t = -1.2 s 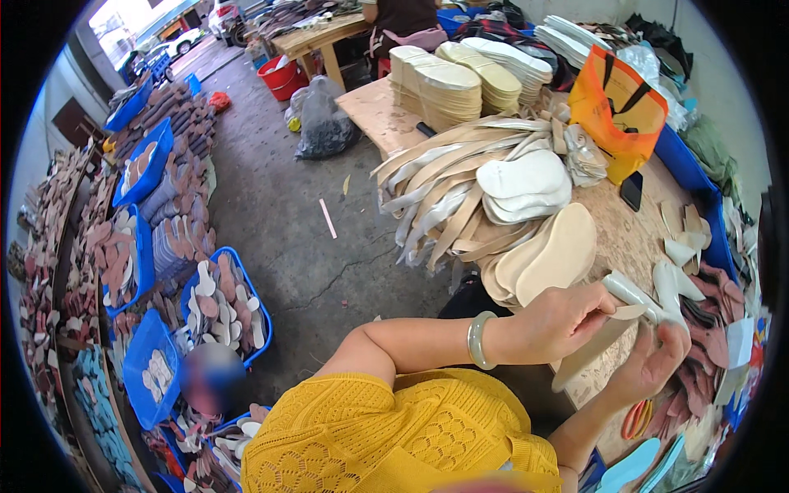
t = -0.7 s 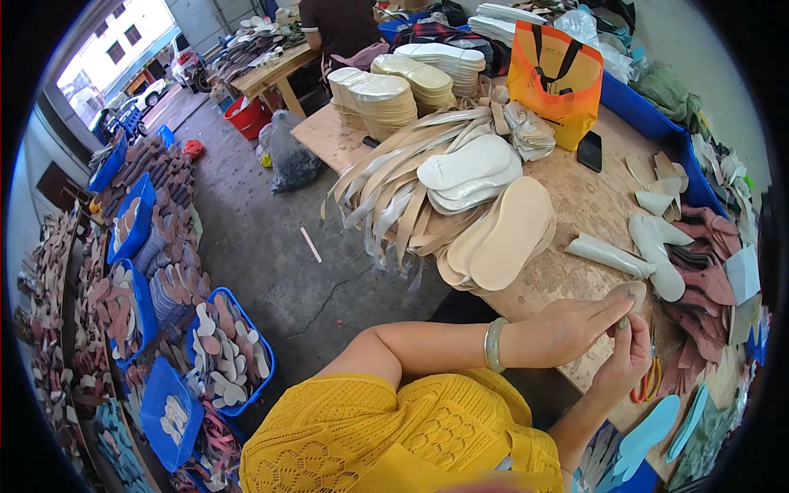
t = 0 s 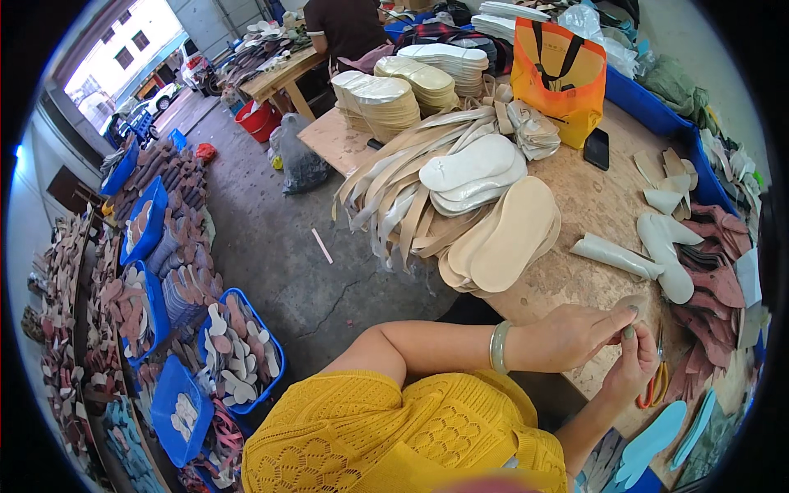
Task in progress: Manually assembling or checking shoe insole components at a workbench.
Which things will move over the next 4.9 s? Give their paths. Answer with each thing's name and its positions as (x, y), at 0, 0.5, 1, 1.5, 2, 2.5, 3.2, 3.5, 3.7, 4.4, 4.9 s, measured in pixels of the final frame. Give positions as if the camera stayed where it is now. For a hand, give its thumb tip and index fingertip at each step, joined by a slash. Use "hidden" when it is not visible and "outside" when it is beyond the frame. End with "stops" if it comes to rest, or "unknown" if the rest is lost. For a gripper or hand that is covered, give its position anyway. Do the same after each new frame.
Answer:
glossy beige insole piece: (626, 311) (631, 319) (629, 320) (626, 319) (609, 314) (618, 339) (623, 360) (623, 368) (624, 363) (601, 365) (598, 365)
left hand: (604, 341)/(633, 308) (607, 342)/(634, 313) (605, 341)/(629, 313) (610, 329)/(619, 318) (615, 293)/(628, 284) (641, 309)/(645, 303) (649, 334)/(656, 319) (635, 339)/(643, 332) (624, 338)/(632, 336) (604, 352)/(618, 354) (601, 352)/(618, 353)
right hand: (627, 330)/(623, 324) (626, 334)/(623, 329) (625, 335)/(623, 329) (620, 335)/(619, 327) (627, 318)/(643, 296) (649, 326)/(659, 322) (651, 350)/(651, 340) (645, 355)/(649, 345) (634, 376)/(634, 364) (617, 366)/(611, 356) (615, 365)/(608, 358)

